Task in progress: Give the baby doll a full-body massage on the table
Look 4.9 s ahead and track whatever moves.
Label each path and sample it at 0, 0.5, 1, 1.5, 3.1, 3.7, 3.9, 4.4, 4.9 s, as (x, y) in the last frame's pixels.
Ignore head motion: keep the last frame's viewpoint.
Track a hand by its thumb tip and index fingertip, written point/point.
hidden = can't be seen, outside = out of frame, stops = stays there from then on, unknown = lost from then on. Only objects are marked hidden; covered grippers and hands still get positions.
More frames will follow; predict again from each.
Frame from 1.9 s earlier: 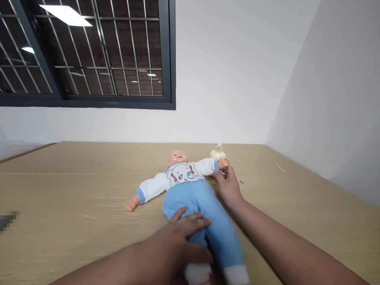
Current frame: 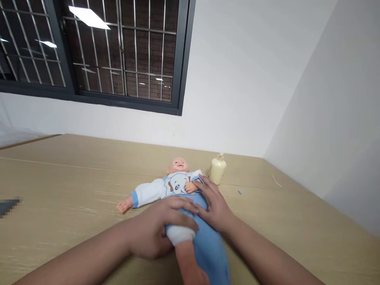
left hand: (180, 243)/(199, 233) (174, 231)/(187, 217) (174, 251)/(189, 234) outside outside (179, 220)/(188, 207) (179, 227)/(189, 213) outside (176, 281)/(198, 267)
right hand: (195, 206)/(195, 182) (195, 207)/(192, 186) (214, 186)/(218, 180) (222, 181)/(225, 179) (213, 186)/(218, 178) (195, 209)/(196, 182) (196, 206)/(200, 180) (227, 179)/(225, 180) (209, 193)/(221, 173)

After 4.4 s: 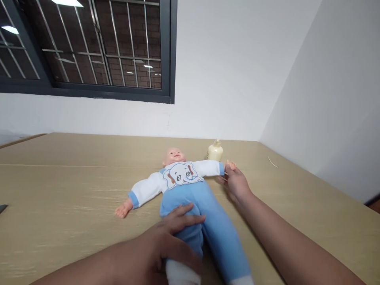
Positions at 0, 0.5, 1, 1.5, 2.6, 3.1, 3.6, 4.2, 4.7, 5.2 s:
baby doll in blue and white outfit: (185, 194) (187, 194) (187, 194) (185, 195) (174, 201) (173, 201) (174, 199) (167, 197) stops
left hand: outside/(199, 277) (180, 267)/(200, 252) (177, 211)/(185, 196) (182, 277)/(202, 254) (167, 187)/(154, 177) (168, 191)/(156, 175) (167, 198)/(163, 172) (167, 197)/(159, 170) (168, 195)/(151, 173) (168, 197)/(160, 171)
right hand: (225, 165)/(223, 166) (208, 180)/(219, 159) (198, 196)/(191, 174) unknown

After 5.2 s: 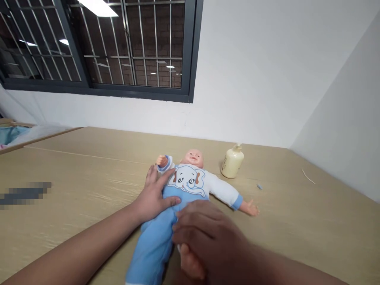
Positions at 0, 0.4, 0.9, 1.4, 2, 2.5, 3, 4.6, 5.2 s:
left hand: (179, 199)/(173, 171) (180, 199)/(178, 175) (180, 196)/(166, 172) (180, 197)/(168, 171) (181, 200)/(180, 174) (180, 197)/(165, 169) (181, 198)/(166, 167) (182, 198)/(169, 170) (182, 200)/(181, 176)
right hand: (179, 257)/(175, 249) (183, 229)/(184, 208) unknown

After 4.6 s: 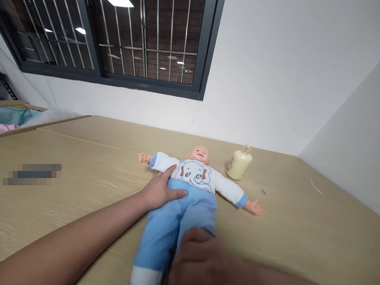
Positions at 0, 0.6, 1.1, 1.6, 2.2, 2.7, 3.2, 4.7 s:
left hand: (186, 193)/(174, 165) (186, 196)/(186, 172) (186, 193)/(175, 168) (186, 193)/(174, 167) (185, 195)/(183, 172) (186, 192)/(170, 166) (186, 193)/(172, 167) (185, 192)/(177, 168)
right hand: outside (196, 200)/(199, 190) outside outside (202, 195)/(204, 191) (183, 282)/(191, 274) outside unknown

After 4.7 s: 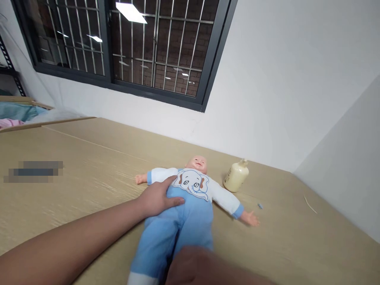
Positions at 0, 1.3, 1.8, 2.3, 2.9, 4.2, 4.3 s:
baby doll in blue and white outfit: (185, 207) (166, 193) (176, 193) (182, 202) (184, 204) (188, 212) (189, 212)

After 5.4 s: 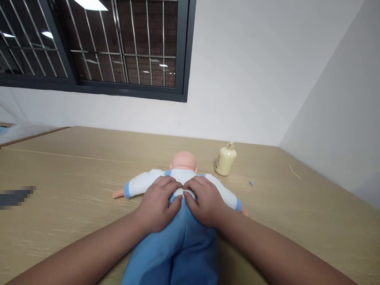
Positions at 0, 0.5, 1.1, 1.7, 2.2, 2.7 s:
left hand: (181, 195)/(185, 190) (181, 196)/(185, 188) (184, 191)/(185, 185) (184, 193)/(184, 178) (178, 196)/(179, 172) (177, 202)/(181, 177)
right hand: (187, 193)/(185, 192) (187, 193)/(185, 188) (185, 193)/(185, 186) (185, 193)/(185, 181) (187, 194)/(188, 174) (182, 203)/(184, 177)

